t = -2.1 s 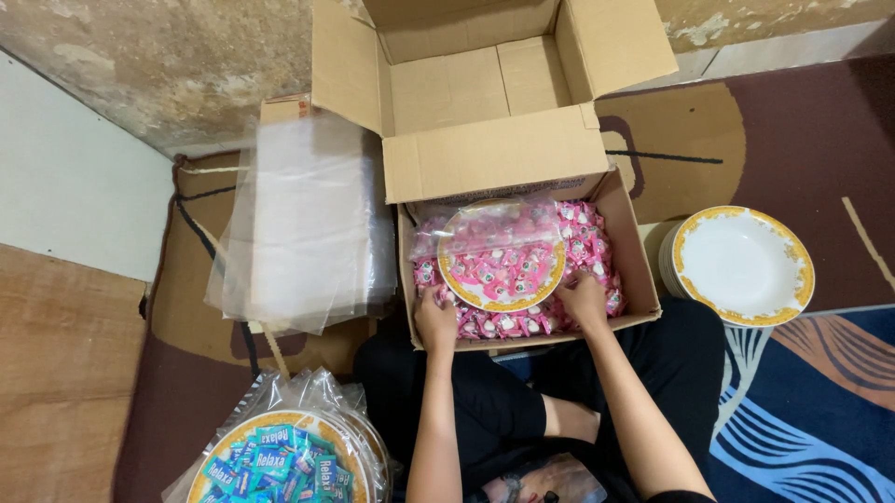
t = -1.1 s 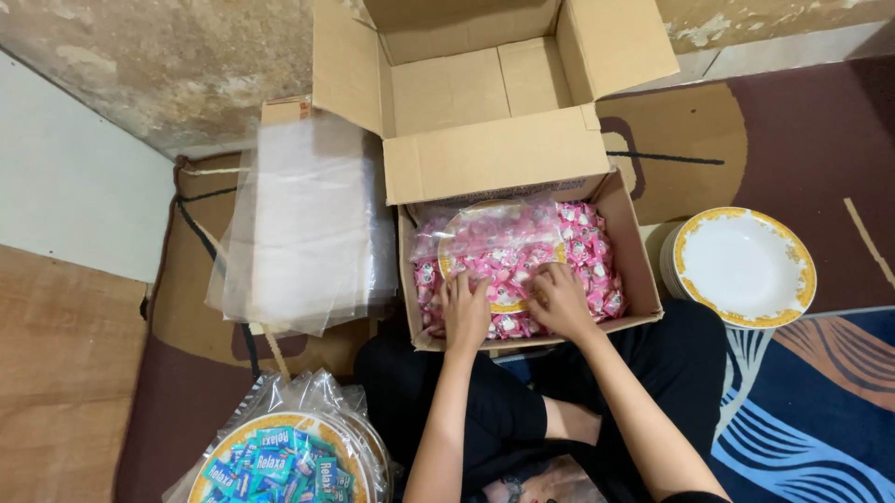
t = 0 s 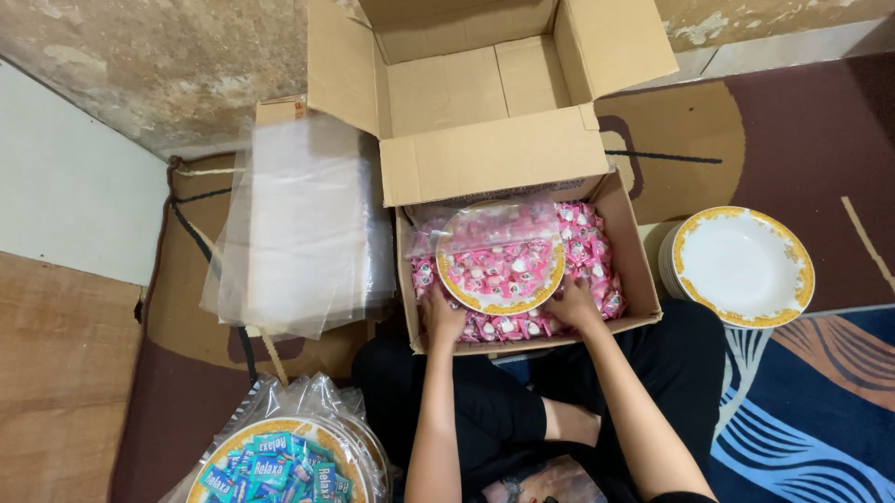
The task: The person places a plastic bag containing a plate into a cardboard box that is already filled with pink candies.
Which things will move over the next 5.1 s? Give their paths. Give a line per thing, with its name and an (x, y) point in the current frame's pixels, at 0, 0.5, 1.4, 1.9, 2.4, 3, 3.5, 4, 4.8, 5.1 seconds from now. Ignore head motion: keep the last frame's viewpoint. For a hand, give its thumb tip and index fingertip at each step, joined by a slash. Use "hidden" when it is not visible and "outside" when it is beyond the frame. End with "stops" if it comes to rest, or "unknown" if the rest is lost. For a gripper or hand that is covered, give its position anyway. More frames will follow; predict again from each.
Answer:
left hand: (463, 310)/(440, 282) (457, 310)/(454, 299) (464, 291)/(454, 266) (500, 300)/(496, 270) (509, 294)/(489, 269) (452, 296)/(443, 272) (463, 314)/(445, 291) (449, 308)/(430, 292) (439, 289)/(420, 270) (481, 278)/(470, 269)
right hand: (545, 303)/(562, 277) (554, 303)/(556, 296) (562, 269)/(565, 259) (526, 300)/(517, 284) (515, 293)/(511, 272) (538, 291)/(533, 287) (548, 309)/(558, 283) (561, 292)/(565, 283) (581, 271)/(587, 263) (537, 285)/(534, 272)

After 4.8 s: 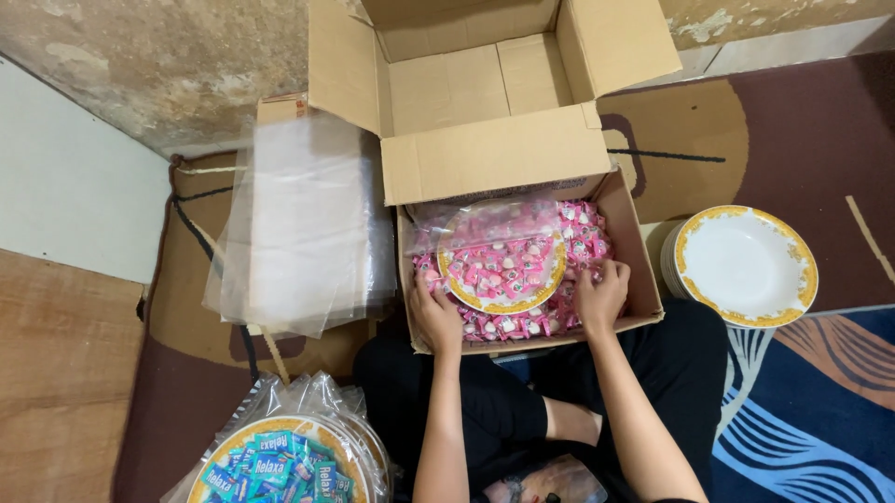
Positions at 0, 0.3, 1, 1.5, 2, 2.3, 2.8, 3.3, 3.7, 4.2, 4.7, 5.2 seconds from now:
left hand: (440, 289)/(421, 270) (483, 279)/(472, 269) (499, 294)/(492, 278) (467, 287)/(460, 260) (463, 301)/(437, 277) (460, 314)/(447, 290) (447, 298)/(449, 291) (440, 288)/(441, 279) (487, 289)/(498, 286) (508, 305)/(506, 286) (452, 300)/(430, 272) (458, 306)/(450, 293)
right hand: (584, 272)/(589, 264) (539, 285)/(536, 272) (515, 302)/(513, 285) (523, 291)/(522, 280) (553, 298)/(567, 274) (558, 307)/(557, 296) (565, 286)/(566, 276) (578, 282)/(574, 270) (548, 280)/(537, 253) (523, 298)/(517, 286) (563, 289)/(574, 277) (558, 306)/(561, 287)

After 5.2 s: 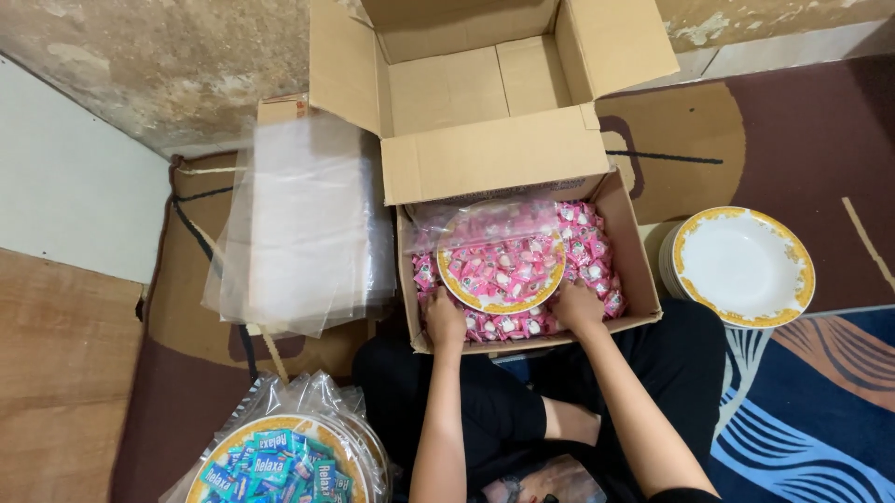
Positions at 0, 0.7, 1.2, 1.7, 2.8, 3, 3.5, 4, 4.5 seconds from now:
left hand: (457, 305)/(449, 293) (454, 299)/(448, 292) (436, 291)/(429, 282) (467, 278)/(463, 266) (456, 292)/(442, 264) (474, 301)/(446, 262) (469, 297)/(454, 277) (448, 305)/(435, 285) (448, 315)/(451, 310)
right hand: (557, 306)/(560, 287) (564, 294)/(567, 286) (568, 285)/(575, 277) (545, 283)/(546, 261) (561, 279)/(573, 254) (554, 282)/(562, 252) (551, 276)/(554, 262) (565, 295)/(572, 274) (560, 310)/(559, 300)

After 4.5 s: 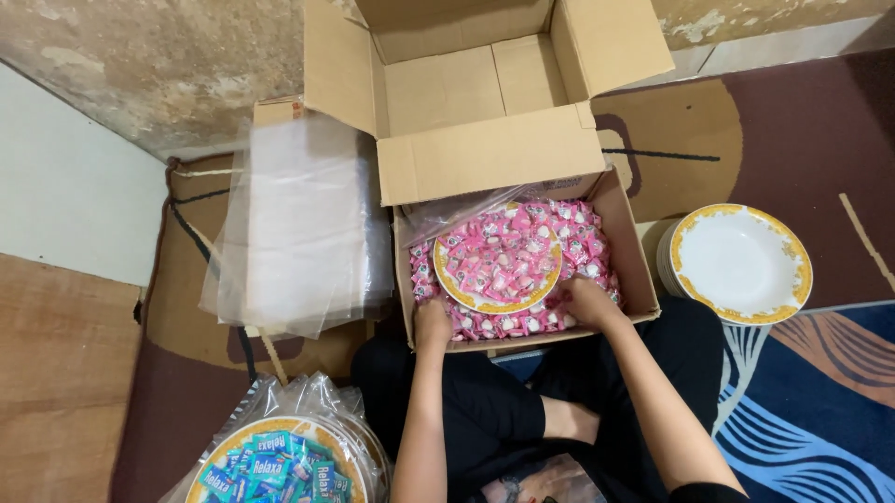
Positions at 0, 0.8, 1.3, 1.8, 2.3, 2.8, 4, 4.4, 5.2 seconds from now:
left hand: (447, 315)/(450, 310) (461, 296)/(462, 283) (477, 303)/(482, 288) (478, 305)/(477, 282) (485, 310)/(484, 289) (485, 311)/(488, 288) (485, 306)/(484, 291) (487, 306)/(491, 290) (480, 311)/(438, 268)
right hand: (560, 310)/(558, 300) (593, 269)/(594, 263) (593, 270)/(593, 264) (551, 261)/(547, 254) (501, 309)/(502, 302) (508, 311)/(499, 301) (509, 300)/(513, 288) (511, 297)/(509, 273) (557, 275)/(568, 251)

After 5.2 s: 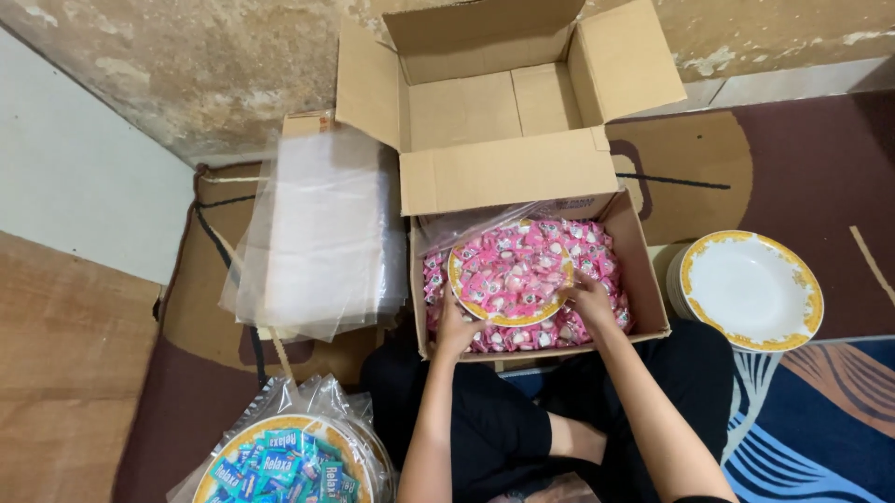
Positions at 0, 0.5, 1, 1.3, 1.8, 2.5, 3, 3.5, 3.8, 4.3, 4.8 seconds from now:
clear plastic bag: (491, 235) (497, 243) (500, 242) (508, 247) (512, 258) (508, 268) (515, 277) stops
left hand: (488, 326)/(447, 282) (487, 318)/(459, 293) (484, 317)/(468, 306) (492, 311)/(477, 305) (476, 324)/(465, 313) (453, 290)/(450, 289) (456, 302)/(451, 300) (455, 320)/(452, 313) (458, 320)/(452, 313) (474, 271)/(465, 298) (439, 273)/(487, 282)
right hand: (565, 294)/(576, 271) (564, 287)/(571, 286) (564, 282)/(568, 292) (555, 288)/(563, 301) (590, 316)/(585, 306) (574, 281)/(575, 290) (592, 291)/(591, 298) (591, 305)/(591, 312) (592, 307)/(593, 314) (584, 294)/(595, 298) (569, 278)/(568, 282)

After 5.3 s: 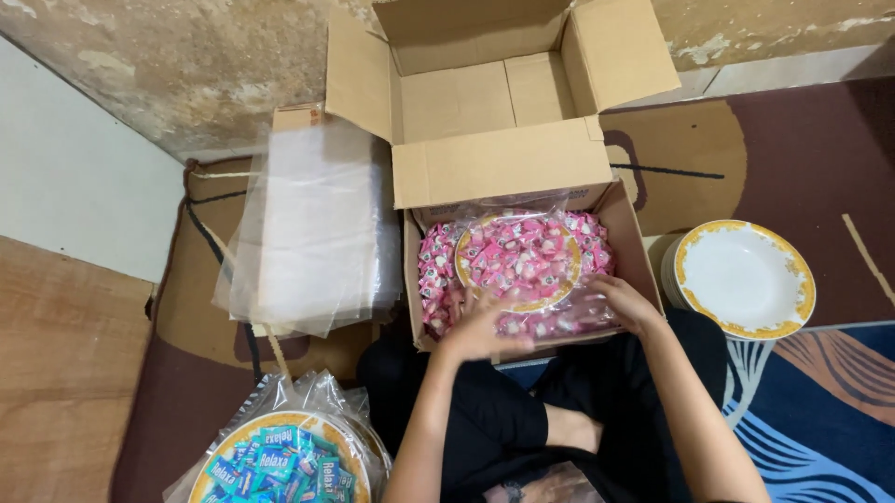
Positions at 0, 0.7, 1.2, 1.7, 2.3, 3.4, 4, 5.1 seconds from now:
clear plastic bag: (520, 272) (520, 272) (516, 270) (517, 270) (514, 271) (523, 282) (526, 308) (530, 304)
left hand: (528, 346)/(519, 302) (517, 282)/(521, 278) (515, 288)/(519, 283) (507, 284)/(511, 279) (482, 281)/(480, 266) (466, 283)/(463, 279) (459, 299)/(447, 298) (471, 291)/(466, 295)
right hand: (587, 284)/(587, 282) (544, 332)/(542, 330) (527, 330)/(523, 325) (541, 320)/(534, 308) (544, 333)/(527, 331) (594, 264)/(592, 274) (592, 292)/(594, 300) (585, 276)/(585, 280)

